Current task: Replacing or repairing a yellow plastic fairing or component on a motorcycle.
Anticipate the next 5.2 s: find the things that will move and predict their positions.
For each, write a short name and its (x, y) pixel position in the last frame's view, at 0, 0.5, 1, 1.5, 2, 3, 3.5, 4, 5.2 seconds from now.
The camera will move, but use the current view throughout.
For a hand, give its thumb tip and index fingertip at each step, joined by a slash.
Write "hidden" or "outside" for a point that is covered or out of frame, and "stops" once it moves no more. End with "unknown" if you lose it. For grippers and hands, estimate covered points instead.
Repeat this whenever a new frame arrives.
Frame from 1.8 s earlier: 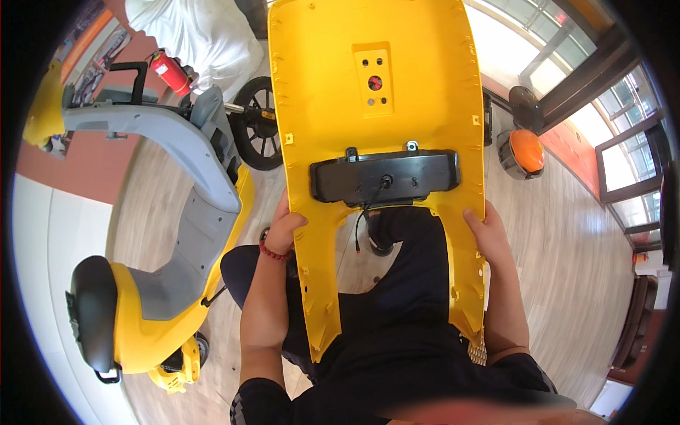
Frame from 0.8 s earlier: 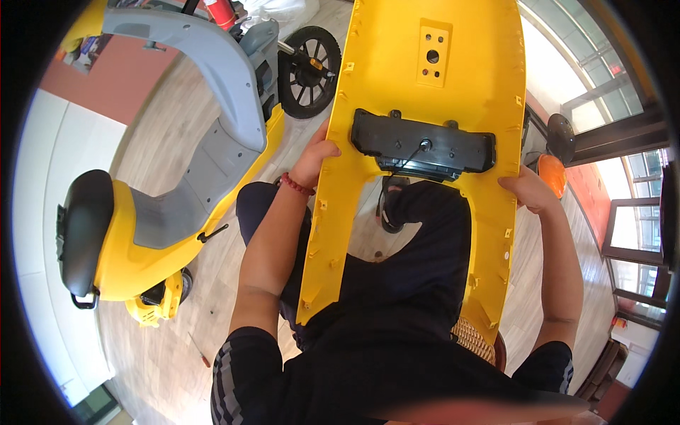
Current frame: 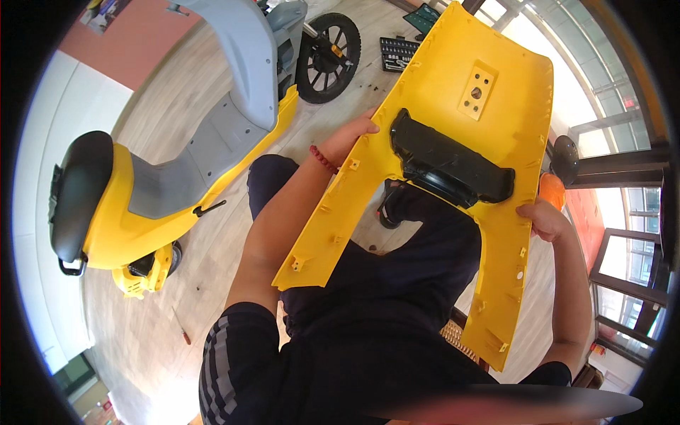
yellow front fairing with black headlight: (457, 140) (463, 118) (544, 146) (529, 206) (507, 231) (488, 242) (483, 241) (501, 227) (501, 227)
left hand: (379, 126)/(397, 110) (363, 101)/(381, 93) (372, 102)/(398, 112) (384, 118)/(401, 129) (371, 121)/(386, 137) (346, 128)/(363, 142) (347, 127)/(363, 142) (362, 127)/(375, 138) (350, 102)/(352, 102)
right hand: (519, 210)/(508, 205) (534, 184)/(521, 173) (559, 204)/(551, 198) (524, 250)/(521, 245) (496, 254)/(492, 249) (460, 257)/(456, 253) (461, 261)/(452, 262) (466, 257)/(467, 257) (355, 111)/(357, 108)

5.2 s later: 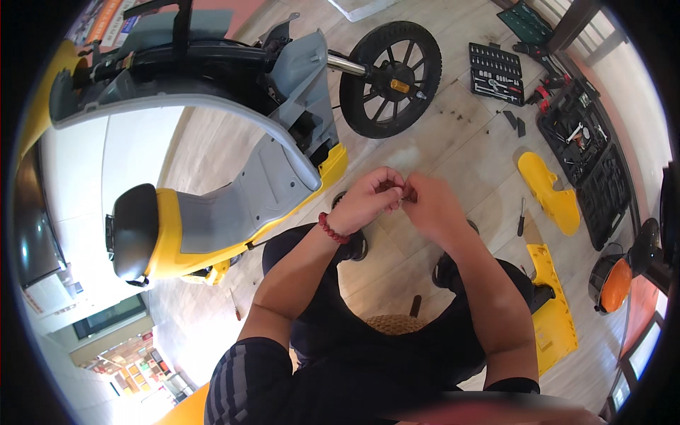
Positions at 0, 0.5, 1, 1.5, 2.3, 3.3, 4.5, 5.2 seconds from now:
small metal clip: (404, 198) (402, 195) (391, 189) (392, 183) (390, 186) (382, 182) hidden hidden
left hand: (398, 190)/(402, 188) (398, 195)/(405, 191) (385, 189)/(390, 184) (385, 186)/(392, 179) (385, 189)/(391, 182) (378, 185)/(384, 179) (429, 242)/(424, 235) (438, 242)/(435, 226)
right hand: (404, 201)/(408, 194) (401, 197)/(404, 192) (392, 193)/(392, 189) (394, 190)/(396, 188) (396, 186)/(397, 187) (387, 182)/(387, 183) (404, 240)/(398, 232) (418, 224)/(414, 225)

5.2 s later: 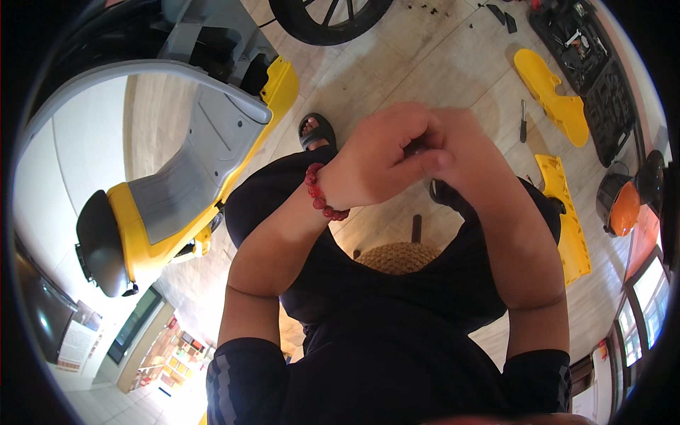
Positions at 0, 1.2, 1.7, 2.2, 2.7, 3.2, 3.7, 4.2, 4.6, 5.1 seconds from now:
left hand: (441, 166)/(433, 142) (442, 160)/(430, 126) (451, 153)/(439, 119) (452, 158)/(435, 119) (444, 167)/(427, 130) (436, 149)/(440, 137) (432, 141)/(443, 131) (427, 152)/(438, 136) (277, 158)/(288, 151) (207, 61)/(209, 64)
right hand: (407, 141)/(402, 142) (412, 138)/(411, 135) (427, 136)/(426, 128) (441, 135)/(433, 115) (439, 129)/(431, 101) (419, 144)/(409, 130) (411, 158)/(413, 150) (407, 169)/(406, 160) (420, 158)/(420, 150) (437, 169)/(441, 166)

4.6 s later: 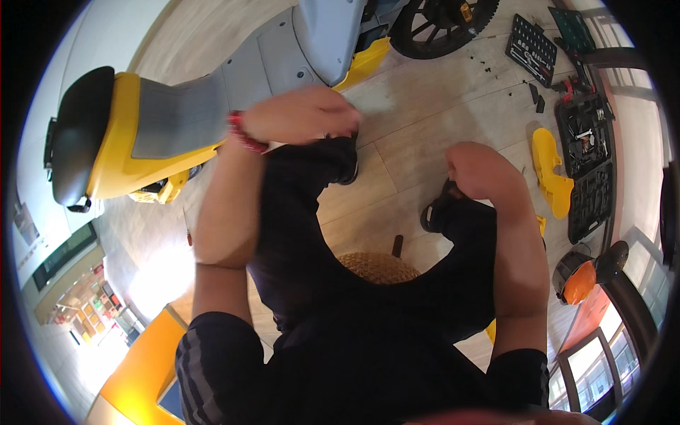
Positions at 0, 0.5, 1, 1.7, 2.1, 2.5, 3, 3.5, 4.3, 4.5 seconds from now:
left hand: (349, 118)/(350, 119) (272, 9)/(268, 14) (282, 17)/(279, 17) (292, 31)/(287, 22) (298, 68)/(293, 47) (294, 62)/(286, 46) (462, 144)/(483, 120) (460, 121)/(469, 106) (459, 113)/(470, 96) (459, 113)/(470, 97)
right hand: (455, 175)/(456, 169) (465, 189)/(468, 188) (465, 186)/(467, 183) (465, 172)/(467, 167) (465, 175)/(470, 171) (460, 157)/(464, 154) (466, 130)/(462, 128) (471, 115)/(466, 120) (473, 107)/(469, 108) (475, 108)/(471, 111)

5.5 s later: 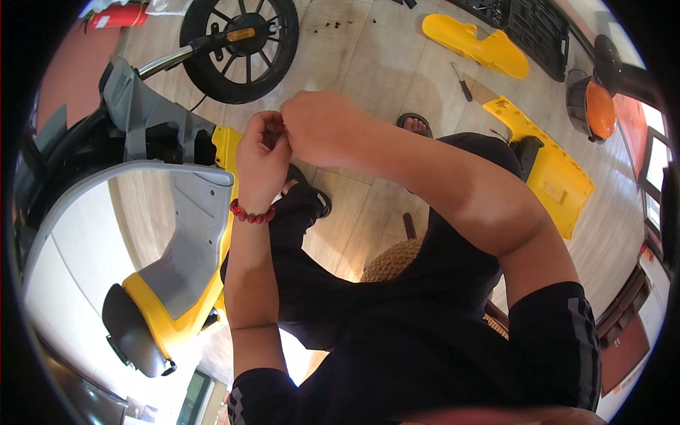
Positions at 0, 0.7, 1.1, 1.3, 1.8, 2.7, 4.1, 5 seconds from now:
left hand: (284, 132)/(285, 117) (297, 138)/(296, 124) (300, 141)/(298, 128) (301, 141)/(297, 129) (303, 140)/(300, 128) (301, 143)/(301, 131) stops
right hand: (295, 134)/(296, 127) (310, 138)/(309, 133) (313, 135)/(314, 132) (315, 134)/(316, 131) (317, 135)/(318, 132) (318, 142)/(318, 138) (319, 150)/(320, 147) (320, 145)/(322, 140)

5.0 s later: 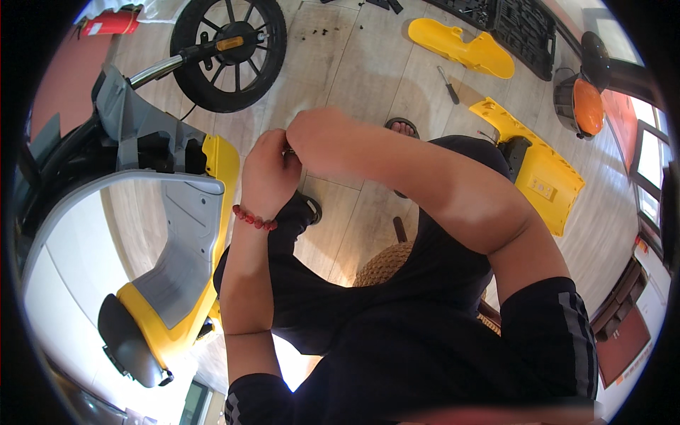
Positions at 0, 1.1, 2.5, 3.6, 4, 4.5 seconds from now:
yellow plastic fender: (462, 49) (471, 55) outside outside outside (218, 20)
left hand: (290, 151)/(289, 142) (354, 131)/(353, 128) (303, 11)/(305, 20) (211, 28)/(251, 22) (219, 39)/(258, 18) (309, 140)/(336, 119)
right hand: (306, 152)/(307, 147) (495, 81)/(496, 76) outside outside outside outside

